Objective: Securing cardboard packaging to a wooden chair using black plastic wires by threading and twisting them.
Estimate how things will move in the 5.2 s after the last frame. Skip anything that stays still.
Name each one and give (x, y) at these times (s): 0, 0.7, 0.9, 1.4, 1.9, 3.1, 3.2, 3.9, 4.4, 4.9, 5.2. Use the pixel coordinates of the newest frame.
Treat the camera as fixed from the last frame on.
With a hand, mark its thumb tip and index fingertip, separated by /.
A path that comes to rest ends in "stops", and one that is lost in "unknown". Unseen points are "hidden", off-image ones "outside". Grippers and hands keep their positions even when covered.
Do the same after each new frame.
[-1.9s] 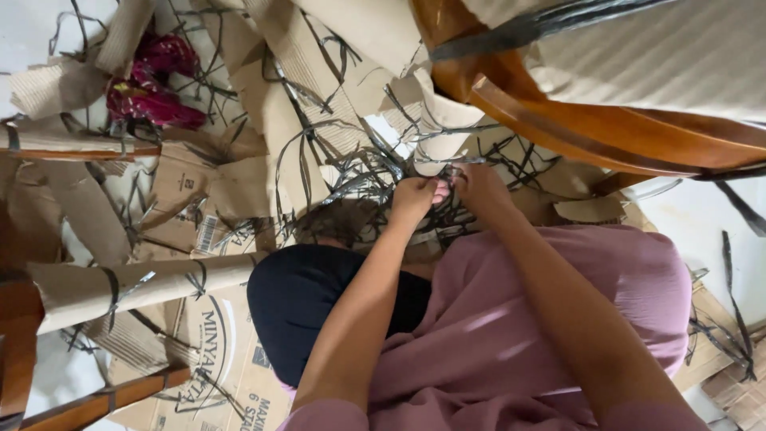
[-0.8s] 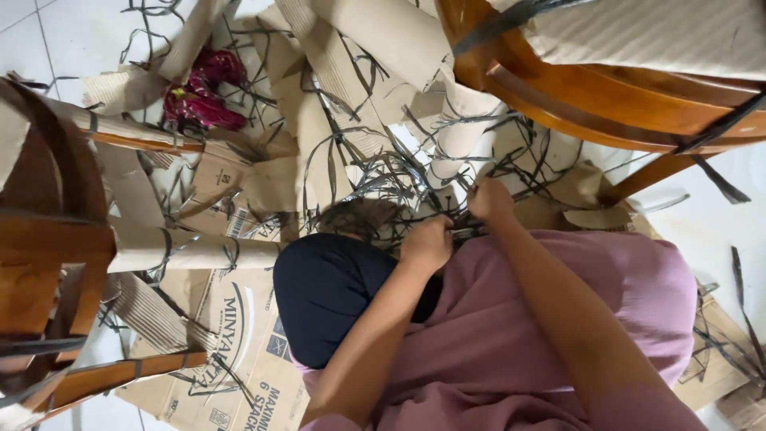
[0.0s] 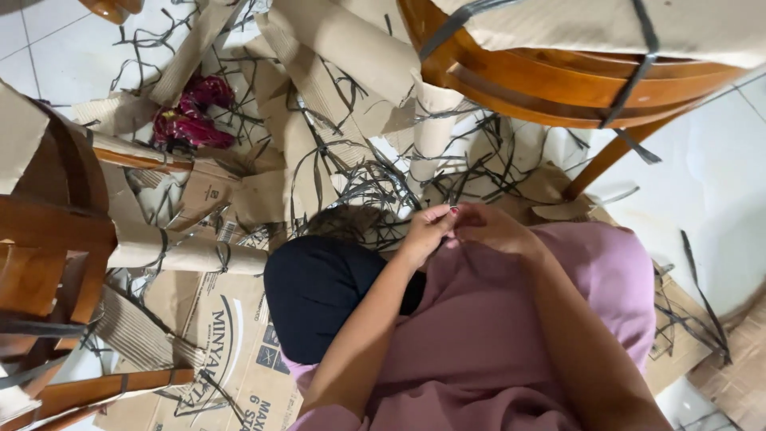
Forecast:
black plastic tie: (454, 220) (461, 246) (470, 257) (421, 251) (372, 192) (372, 169) (381, 164) (308, 198) (312, 178) (375, 128) (369, 143)
long cardboard strip: (305, 165) (305, 165) (305, 165) (305, 165) (305, 165) (298, 143) (302, 135) (296, 118) stops
wide torn corrugated cardboard piece: (259, 195) (259, 195) (259, 195) (259, 195) (259, 195) (259, 195) (259, 195) (259, 195) (267, 161) (333, 69) (325, 85)
left hand: (459, 211)/(460, 209) (447, 227)/(452, 235) (452, 239)/(455, 238) (410, 262)/(410, 261) (387, 231)/(387, 227) (368, 217)/(369, 210) (370, 218)/(371, 209) (328, 203)/(312, 185) (330, 199)/(334, 188) (291, 181)/(266, 163) (297, 171)/(287, 173)
right hand: (450, 236)/(445, 232) (481, 265)/(475, 266) (490, 258)/(487, 281) (430, 236)/(435, 237) (357, 194)/(358, 191) (362, 171)/(369, 166) (373, 166)/(381, 161) (304, 206)/(303, 185) (308, 178)/(307, 177) (349, 124)/(358, 126) (350, 159)/(356, 146)

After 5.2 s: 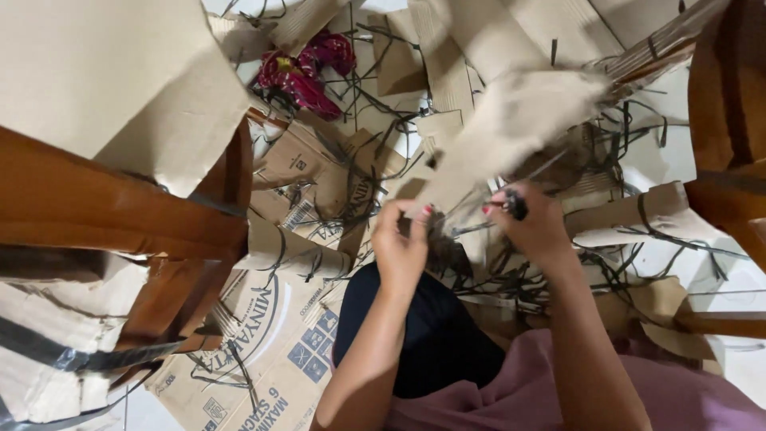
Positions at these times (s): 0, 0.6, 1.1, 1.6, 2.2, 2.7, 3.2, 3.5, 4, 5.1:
black plastic tie: (513, 204) (503, 233) (514, 265) (506, 274) (438, 191) (460, 217) (488, 250) (477, 241) (461, 227) hidden
long cardboard strip: (445, 138) (445, 138) (445, 138) (445, 138) (445, 138) (445, 138) (445, 138) (445, 138) (445, 138) (516, 214)
wide torn corrugated cardboard piece: (509, 132) (394, 134) (473, 143) (492, 132) (483, 136) stops
curved corrugated cardboard strip: hidden hidden (414, 186) (414, 186) (414, 186) (471, 168) (427, 188) (386, 160) (407, 130) (446, 198)
left hand: (428, 209)/(417, 207) (420, 199)/(413, 201) (483, 222)/(480, 214) (493, 239)/(503, 213) (483, 229)/(499, 224) (486, 233)/(494, 228) (442, 201)/(441, 197) (420, 222)/(409, 199) (432, 213)/(421, 185) (455, 259)/(424, 199)
right hand: (485, 213)/(494, 198) (467, 239)/(495, 194) (476, 290)/(519, 224) (501, 237)/(503, 231) (397, 220)/(417, 187) (485, 208)/(479, 207) (468, 245)/(473, 245) (491, 274)/(494, 249) (459, 233)/(462, 218) (571, 268)/(567, 245)

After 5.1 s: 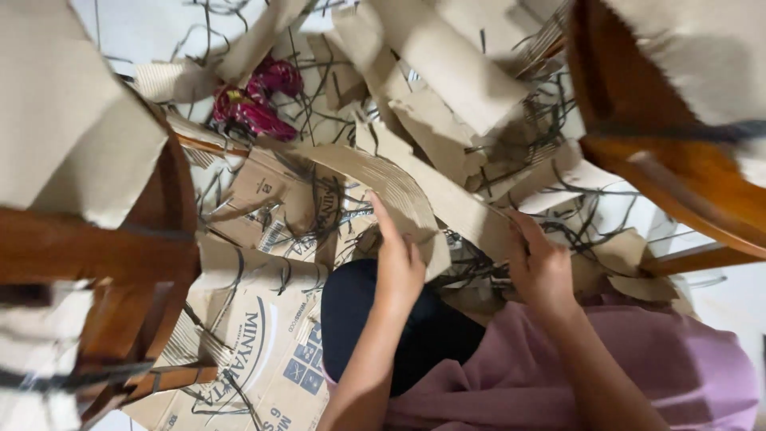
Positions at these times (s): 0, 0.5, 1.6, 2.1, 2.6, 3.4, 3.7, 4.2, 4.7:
black plastic tie: hidden outside outside outside (753, 332) outside outside outside outside
long cardboard strip: (437, 192) outside outside outside (713, 329) outside outside outside outside
curved corrugated cardboard strip: (389, 192) (550, 394) (608, 281) (636, 226) (614, 233) (586, 241) (586, 241) (586, 241) hidden
left hand: (410, 246)/(370, 196) (565, 400)/(545, 328) (609, 298)/(613, 297) (687, 271)/(688, 256) (665, 271)/(673, 275) (688, 253)/(685, 212) (642, 297)/(667, 276) (629, 305)/(617, 277) (755, 284)/(743, 234)
right hand: (519, 235)/(512, 215) outside outside outside (737, 330)/(734, 316) outside outside (759, 268)/outside (743, 251)/outside

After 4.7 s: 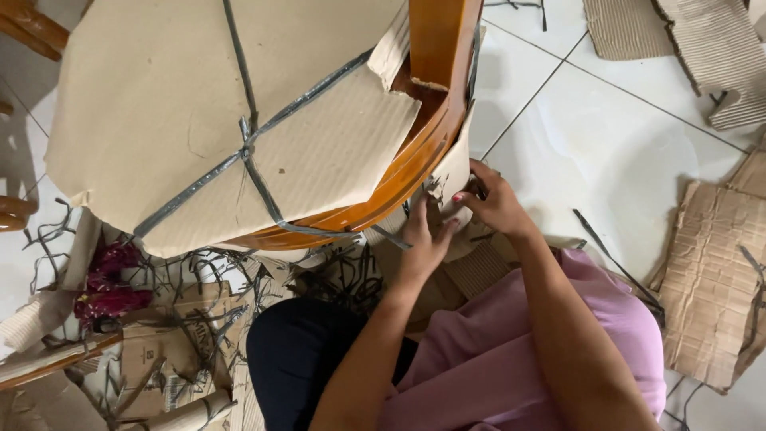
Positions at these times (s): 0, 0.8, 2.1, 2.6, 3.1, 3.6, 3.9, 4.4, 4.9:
black plastic tie: (476, 188) (441, 228) (450, 270) (437, 282) (418, 292) (473, 224) (459, 188) (415, 202) (416, 231)
long cardboard strip: (452, 180) (409, 209) (395, 267) (385, 283) (388, 278) (382, 272) (387, 266) (391, 260) (402, 266)
left hand: (461, 218)/(431, 188) (393, 230)/(395, 231) (421, 315)/(408, 290) (425, 329)/(432, 326) (359, 293)/(367, 288) (371, 279)/(353, 272) (376, 271)/(355, 266) (392, 260)/(376, 250) (405, 266)/(387, 223)
right hand: (453, 193)/(454, 156) (410, 231)/(426, 208) (435, 255)/(451, 237) (420, 275)/(421, 259) (438, 292)/(429, 297) (556, 241)/(548, 236) (517, 217)/(511, 218) (412, 215)/(405, 233) (397, 206)/(402, 217)

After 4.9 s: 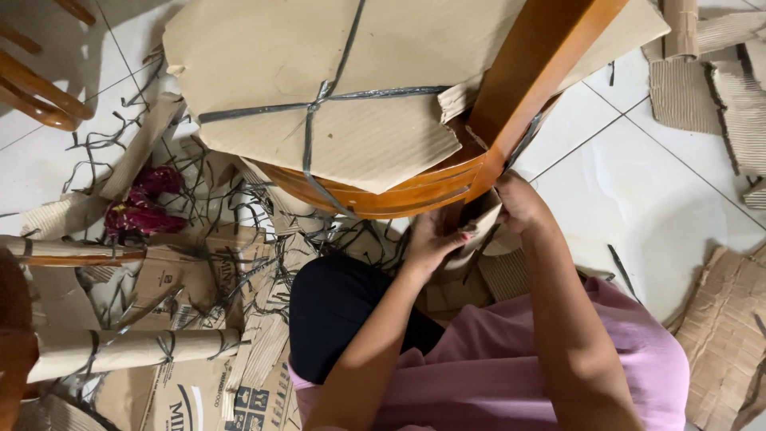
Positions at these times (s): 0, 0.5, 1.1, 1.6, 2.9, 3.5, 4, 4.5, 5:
black plastic tie: (498, 206) (464, 216) (423, 229) (391, 234) (471, 224) (494, 232) (479, 238) (480, 225) (478, 216)
long cardboard strip: (475, 235) (479, 233) (463, 223) (465, 217) (468, 207) (482, 217) (481, 215) (483, 210) (479, 204)
left hand: (483, 233)/(467, 195) (482, 233)/(467, 203) (451, 217)/(443, 207) (429, 224)/(430, 204) (464, 268)/(461, 271) (476, 231)/(494, 229) (489, 243)/(488, 238) (478, 229)/(493, 232) (473, 215)/(490, 227)
right hand: (485, 180)/(490, 190) (491, 171)/(483, 174) (476, 209)/(497, 185) (460, 218)/(488, 218) (459, 214)/(499, 203) (499, 251)/(496, 235) (471, 256)/(468, 250) (496, 200)/(508, 195) (483, 218)/(483, 210)

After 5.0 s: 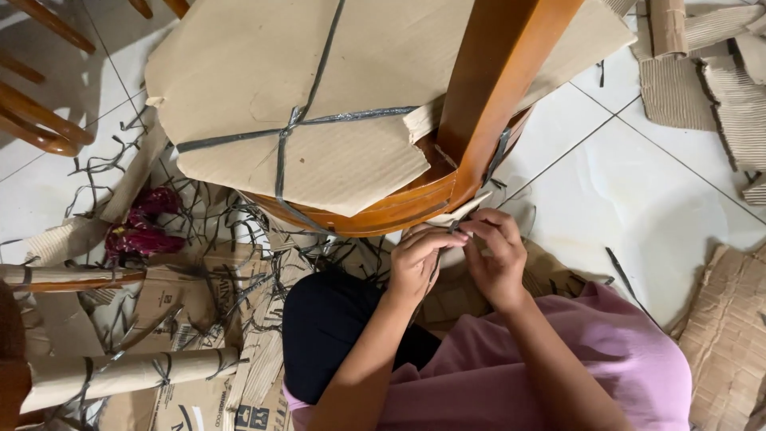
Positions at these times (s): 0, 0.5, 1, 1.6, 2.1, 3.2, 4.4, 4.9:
black plastic tie: (457, 230) (460, 248) (432, 247) (454, 265) (481, 251) (448, 235) (450, 239) (451, 231)
long cardboard strip: (457, 218) (456, 219) (454, 223) (451, 229) (454, 219) (457, 222) (450, 234) (450, 234)
left hand: (450, 231)/(468, 242) (449, 233)/(455, 240) (429, 268)/(435, 282) (475, 289)/(485, 300) (450, 241)/(459, 233) (441, 233)/(442, 230) (442, 238)/(435, 242) (412, 224)/(418, 226)
right hand: (464, 232)/(463, 223) (463, 238)/(455, 242) (443, 238)/(447, 236) (446, 263)/(434, 249) (448, 243)/(452, 241) (462, 245)/(445, 243) (465, 233)/(471, 235) (490, 221)/(489, 234)

